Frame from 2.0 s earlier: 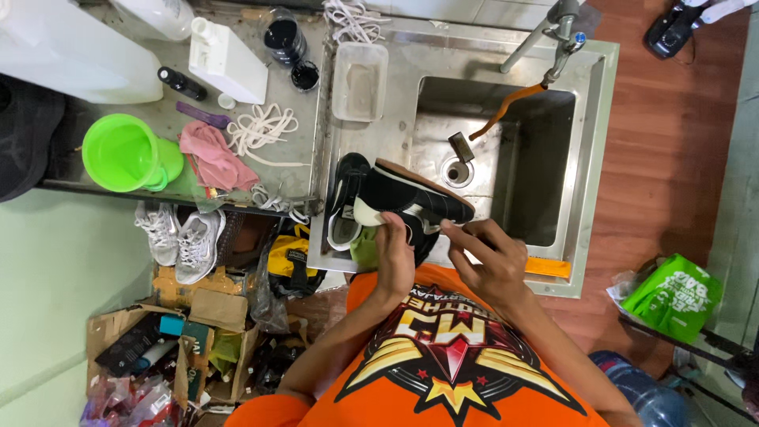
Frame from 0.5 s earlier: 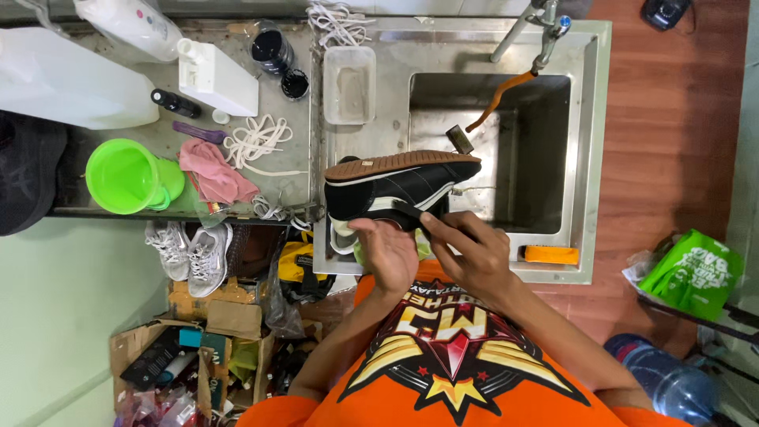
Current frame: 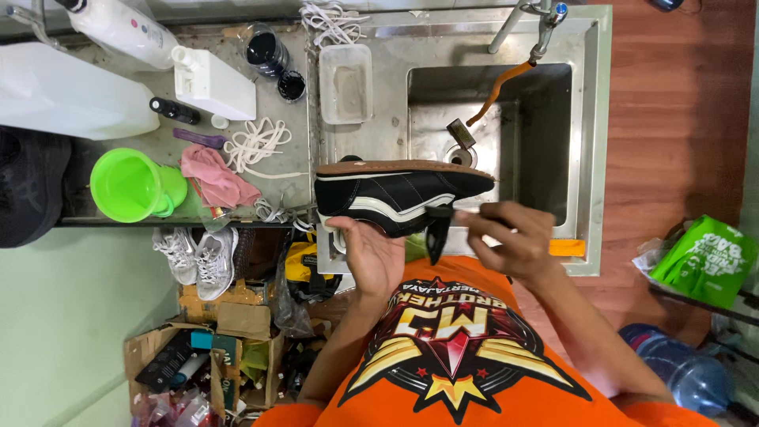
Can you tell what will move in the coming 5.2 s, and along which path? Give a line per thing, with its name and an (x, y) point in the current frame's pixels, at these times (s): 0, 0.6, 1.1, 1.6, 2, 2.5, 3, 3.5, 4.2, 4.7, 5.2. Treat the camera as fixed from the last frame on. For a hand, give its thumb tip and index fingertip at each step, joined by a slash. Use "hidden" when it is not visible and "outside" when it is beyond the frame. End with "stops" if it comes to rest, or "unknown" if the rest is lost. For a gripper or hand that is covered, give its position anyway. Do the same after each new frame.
black toothbrush: (467, 216) (458, 223) (480, 220) (435, 232) (438, 226) (462, 215) (425, 226) (438, 234) (440, 227) (429, 218) (471, 218)
left hand: (350, 230)/(359, 209) (343, 223)/(355, 198) (344, 224)/(371, 200) (346, 225)/(362, 200) (352, 224)/(378, 201) (347, 225)/(373, 198) (351, 222)/(373, 198) (358, 228)/(377, 203) (381, 223)/(403, 215) (367, 217)/(392, 190) (338, 208)/(360, 187)
right hand: (473, 221)/(457, 219) (469, 226)/(457, 229) (489, 231)/(479, 238) (451, 238)/(437, 237) (451, 233)/(433, 232) (467, 220)/(454, 225) (444, 230)/(424, 231) (444, 237)/(422, 236) (449, 230)/(430, 233) (441, 221)/(420, 221) (470, 223)/(457, 223)

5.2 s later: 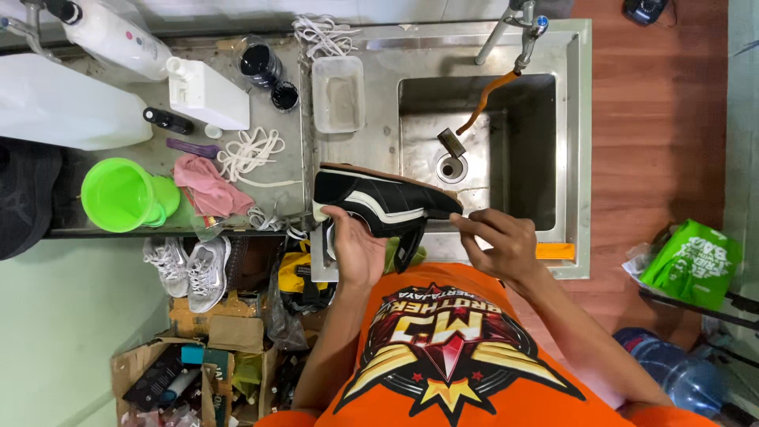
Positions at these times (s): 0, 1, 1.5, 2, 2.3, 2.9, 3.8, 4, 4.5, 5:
black sneaker with white stripe: (384, 202) (395, 204) (397, 218) (394, 218) (392, 224) (383, 214) (402, 228) (383, 218) (372, 238) (392, 256)
black toothbrush: (463, 218) (491, 188) (451, 218) (465, 230) (465, 230) (470, 219) (531, 187) (490, 233) hidden hidden
green cloth: (390, 251) (390, 251) (390, 251) (390, 251) (390, 251) (390, 251) (390, 251) (390, 251) (404, 285) (513, 267)
left hand: (333, 214)/(353, 193) (426, 230)/(422, 232) (438, 230)/(441, 215) (443, 235)/(443, 215) (445, 232)/(440, 213) (425, 233)/(433, 213) (445, 247)/(443, 240) (414, 231)/(409, 218) (352, 229)/(373, 227) (371, 270)/(389, 229)
right hand: (462, 223)/(450, 224) (471, 204)/(474, 190) (465, 223)/(445, 222) (468, 228)/(453, 233) (471, 231)/(456, 234) (477, 221)/(459, 223) (522, 190)/(513, 179) (489, 238)/(487, 232) (412, 270)/(414, 248) (524, 224)/(522, 183)

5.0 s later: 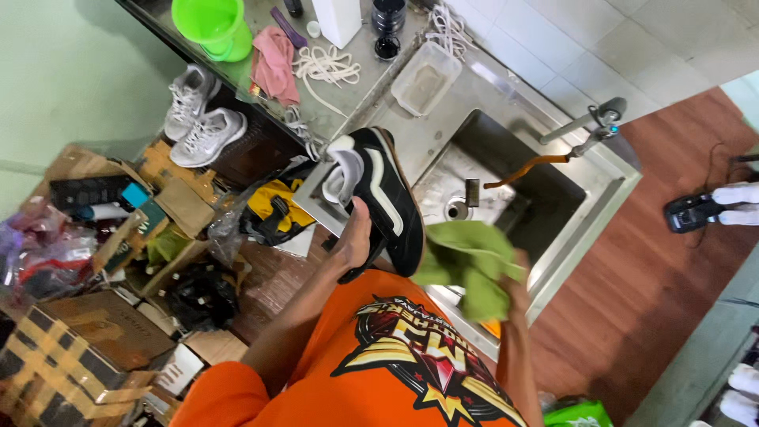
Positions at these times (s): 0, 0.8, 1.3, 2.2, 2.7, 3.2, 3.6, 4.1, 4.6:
black sneaker with white stripe: (382, 202) (524, 250) (543, 328) (435, 275) (451, 260) (452, 244) (412, 193) (354, 163) (430, 200)
green cloth: (470, 263) (675, 348) (698, 318) (531, 230) (573, 298) (507, 274) (456, 286) (409, 239) (373, 204)
left hand: (362, 193)/(394, 185) (517, 290)/(520, 283) (547, 304)/(524, 324) (455, 222)/(482, 243) (417, 233)/(429, 242) (434, 244)/(442, 253) (396, 205)/(413, 183) (334, 166)/(354, 142) (422, 210)/(418, 213)
right hand: (488, 271)/(510, 243) (545, 315)/(584, 296) (622, 318)/(608, 292) (488, 276)/(485, 262) (604, 312)/(578, 319) (493, 294)/(481, 293) (466, 237)/(455, 251) (354, 230)/(360, 201) (438, 227)/(476, 180)

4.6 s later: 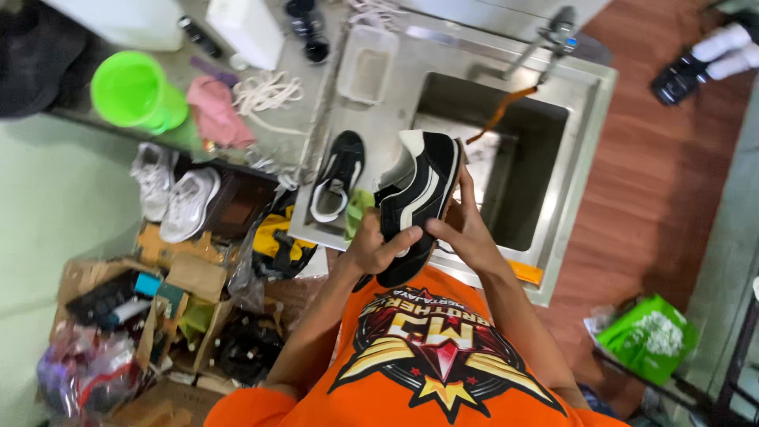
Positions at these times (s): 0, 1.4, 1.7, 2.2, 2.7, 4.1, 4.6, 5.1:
black sneaker with white stripe: (419, 204) (480, 198) (476, 222) (471, 234) (439, 226) (394, 181) (400, 165) (401, 154)
left hand: (414, 221)/(412, 226) (485, 226)/(483, 222) (479, 213)/(491, 222) (468, 209)/(477, 241) (419, 193)/(446, 229) (367, 171)/(382, 177) (376, 147)/(385, 172) (378, 138)/(390, 157)
right hand: (437, 224)/(455, 161) (477, 243)/(511, 211) (481, 272)/(506, 240) (493, 219)/(489, 218) (461, 250)/(462, 236) (457, 164)/(456, 163) (465, 163)/(461, 160) (477, 151)/(490, 135)

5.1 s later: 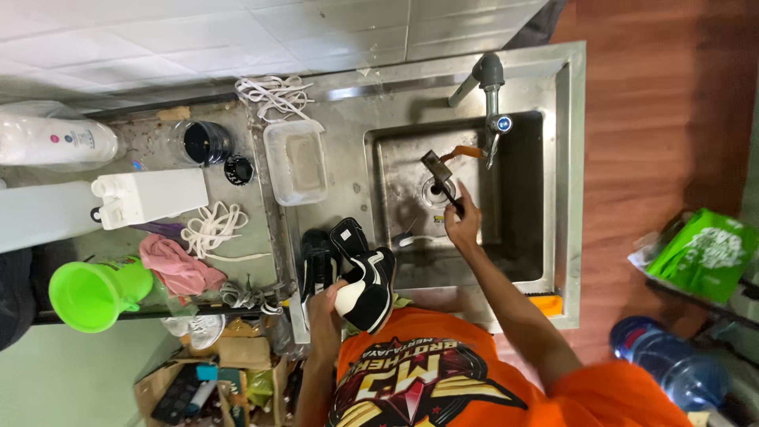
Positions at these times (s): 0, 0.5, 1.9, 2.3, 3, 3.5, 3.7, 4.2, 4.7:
black sneaker with white stripe: (365, 287) (352, 315) outside outside outside outside outside outside outside
black toothbrush: (452, 198) (440, 165) (308, 159) (298, 153) (492, 291) outside outside outside outside
left hand: (334, 288)/(356, 290) (320, 315)/(345, 313) outside outside outside/(389, 404) outside outside outside outside
right hand: (451, 204)/(460, 182) (443, 176)/(466, 136) (312, 165)/(310, 160) (306, 161)/(307, 162) (494, 294)/(490, 285) outside outside outside outside

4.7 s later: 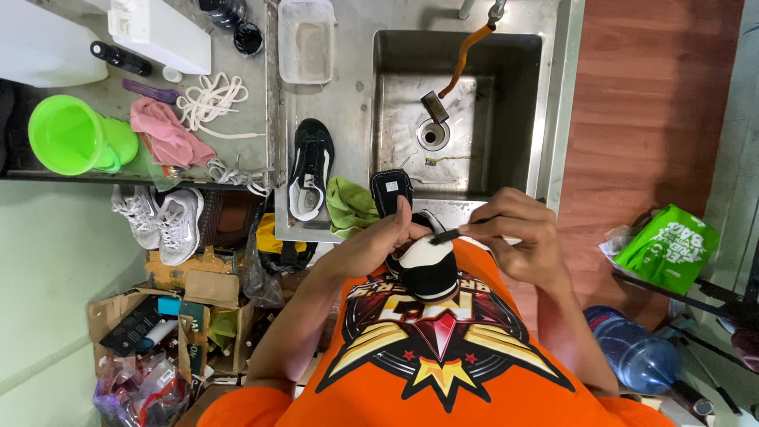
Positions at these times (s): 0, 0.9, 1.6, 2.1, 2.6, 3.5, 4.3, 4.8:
black sneaker with white stripe: (425, 261) (429, 253) (426, 250) (428, 255) (430, 258) (431, 250) (433, 245) (430, 243)
black toothbrush: (484, 224) (495, 230) (514, 201) (507, 205) (497, 210) (507, 210) (504, 203) (522, 205)
left hand: (408, 200)/(458, 241) (428, 195)/(461, 228) (421, 165)/(462, 227) (434, 165)/(471, 236) (430, 171)/(466, 235) (411, 167)/(456, 231) (415, 171)/(460, 230) (417, 187)/(451, 218)
right hand: (468, 226)/(466, 238) (489, 231)/(474, 244) (498, 210)/(470, 231) (483, 230)/(470, 239) (473, 242)/(459, 250) (495, 222)/(476, 238) (505, 214)/(479, 221) (517, 217)/(492, 224)

